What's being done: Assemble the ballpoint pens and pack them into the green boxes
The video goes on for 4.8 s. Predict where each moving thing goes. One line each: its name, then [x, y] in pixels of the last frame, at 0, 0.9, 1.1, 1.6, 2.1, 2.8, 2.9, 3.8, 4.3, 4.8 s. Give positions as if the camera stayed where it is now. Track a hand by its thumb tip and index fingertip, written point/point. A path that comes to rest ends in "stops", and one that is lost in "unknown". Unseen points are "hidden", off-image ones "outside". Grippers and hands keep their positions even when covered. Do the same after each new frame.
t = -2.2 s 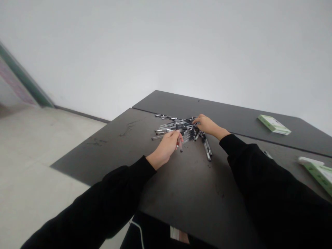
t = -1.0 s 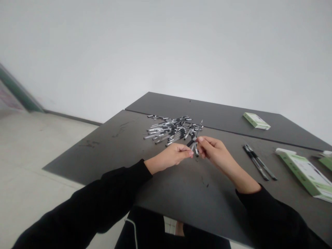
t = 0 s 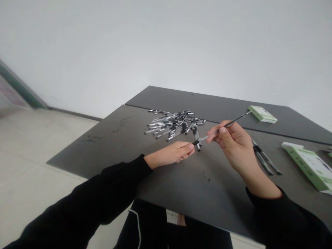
clear pen barrel with black grip: [189, 146] [190, 148] [189, 144] [143, 118] [145, 120] [136, 116] [136, 116] [152, 128] [208, 154] [206, 155]
thin ink refill: [226, 126] [222, 128] [202, 133] hidden hidden hidden hidden hidden hidden hidden
small silver pen tip cone: hidden hidden hidden hidden hidden hidden hidden [170, 103] [233, 136] [223, 144]
left hand: [195, 144]/[190, 155] [196, 146]/[189, 157] [194, 141]/[189, 153] [147, 115]/[149, 124] [148, 116]/[149, 125] [138, 114]/[139, 122] [138, 114]/[139, 123] [156, 124]/[155, 134] [215, 151]/[209, 163] [213, 153]/[207, 165]
right hand: [219, 127]/[218, 129] [216, 131]/[214, 132] [204, 139]/[201, 132] unknown

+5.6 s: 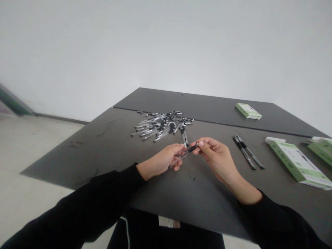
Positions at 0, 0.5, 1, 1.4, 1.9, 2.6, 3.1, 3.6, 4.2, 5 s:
clear pen barrel with black grip: [184, 155] [189, 145] [188, 143] [189, 143] [186, 150] [185, 150] [186, 151] stops
small silver pen tip cone: [198, 145] [207, 138] [206, 137] [204, 139] [200, 142] [199, 143] [198, 145] stops
left hand: [184, 144]/[188, 152] [184, 141]/[184, 149] [187, 146]/[184, 146] [186, 144]/[184, 146] [185, 142]/[184, 149] [186, 144]/[187, 154] [189, 149]/[189, 157] [192, 154]/[188, 155] stops
right hand: [199, 141]/[196, 143] [208, 135]/[205, 136] [208, 135]/[205, 137] [207, 136]/[203, 138] [201, 138]/[198, 142] [199, 139]/[197, 143] [196, 141]/[195, 145] [196, 144]/[195, 147] [198, 147]/[195, 146] [198, 147]/[195, 146]

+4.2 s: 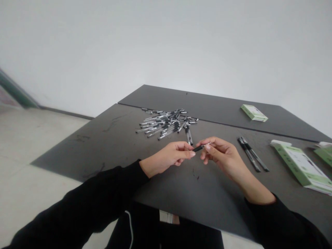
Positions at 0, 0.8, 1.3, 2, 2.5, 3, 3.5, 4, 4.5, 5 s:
left hand: [197, 155]/[192, 155] [197, 154]/[192, 154] [198, 156]/[192, 156] [195, 149]/[196, 161] [194, 147]/[191, 155] [195, 149]/[194, 157] [194, 144]/[194, 159] [195, 149]/[192, 155] [196, 151]/[194, 153] [196, 149]/[195, 156]
right hand: [204, 146]/[201, 145] [204, 147]/[200, 146] [201, 148]/[203, 151] [205, 143]/[208, 150] [204, 143]/[206, 147] [203, 144]/[203, 146] stops

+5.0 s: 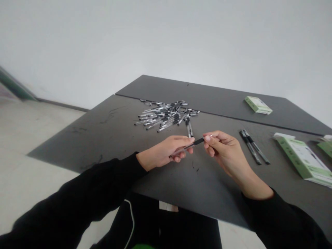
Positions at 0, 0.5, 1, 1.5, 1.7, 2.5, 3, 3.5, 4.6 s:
clear pen barrel with black grip: [187, 147] [188, 146] [190, 145] [190, 144] [187, 149] [191, 144] [183, 135] [177, 126] [184, 132]
small silver pen tip cone: [205, 138] [204, 139] [205, 139] [206, 138] [206, 139] [207, 138] [200, 124] [191, 114] [200, 124]
left hand: [196, 141]/[195, 148] [194, 138]/[192, 149] [197, 143]/[195, 151] [197, 144]/[193, 148] [193, 138]/[193, 154] [195, 140]/[193, 148] [185, 133]/[185, 138] [177, 124]/[180, 131] [186, 130]/[187, 140]
right hand: [204, 137]/[203, 137] [202, 137]/[201, 136] [203, 137]/[202, 137] [205, 137]/[204, 135] [204, 138]/[204, 135] [206, 136]/[205, 136] [209, 129]/[206, 121] [196, 116]/[193, 115] [212, 111]/[213, 111]

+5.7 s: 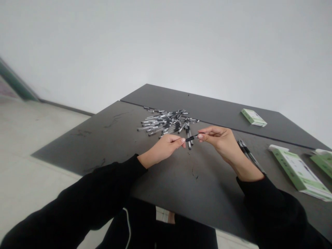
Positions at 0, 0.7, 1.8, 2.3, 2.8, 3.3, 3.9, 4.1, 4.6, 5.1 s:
clear pen barrel with black grip: [183, 141] [190, 143] [189, 148] [186, 148] [183, 145] [186, 142] [270, 160] [273, 166] [268, 165] [268, 165]
open green and white pen box: [299, 172] [299, 172] [299, 172] [299, 172] [299, 172] [299, 172] [299, 172] [299, 172] [290, 168] [319, 171]
left hand: [185, 140]/[184, 150] [188, 142]/[188, 150] [194, 136]/[191, 153] [191, 135]/[190, 150] [188, 131]/[186, 147] [183, 124]/[199, 145] [186, 134]/[189, 151] [186, 137]/[187, 153] [189, 149]/[186, 154] [198, 158]/[196, 160]
right hand: [196, 136]/[198, 133] [203, 143]/[199, 137] [184, 152]/[184, 157] [182, 151]/[184, 158] [180, 150]/[178, 153] [182, 150]/[181, 152] [266, 152]/[266, 160] [263, 158]/[265, 164] [275, 163]/[304, 167] [291, 172]/[330, 161]

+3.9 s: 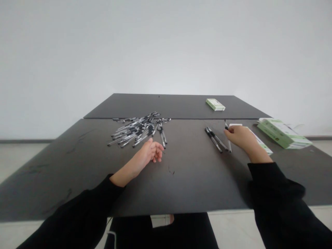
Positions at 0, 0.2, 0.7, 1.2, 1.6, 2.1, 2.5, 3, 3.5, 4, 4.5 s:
open green and white pen box: [256, 140] [256, 140] [247, 138] [256, 137] [175, 170] [168, 184] [163, 190] [164, 192] [163, 192] [165, 191] [165, 189]
left hand: [154, 136]/[162, 151] [157, 139]/[162, 153] [161, 148]/[161, 154] [165, 155]/[166, 158] [172, 177]/[170, 159] [162, 191]/[161, 178] [159, 197]/[158, 182] [160, 199]/[158, 184] stops
right hand: [226, 131]/[228, 137] [227, 136]/[230, 141] [236, 138]/[254, 135] [238, 143]/[259, 127] [165, 181]/[177, 165] [170, 196]/[182, 169] [163, 237]/[150, 206] [146, 237]/[141, 200] [152, 231]/[147, 198] [156, 229]/[151, 199] [158, 238]/[151, 204]

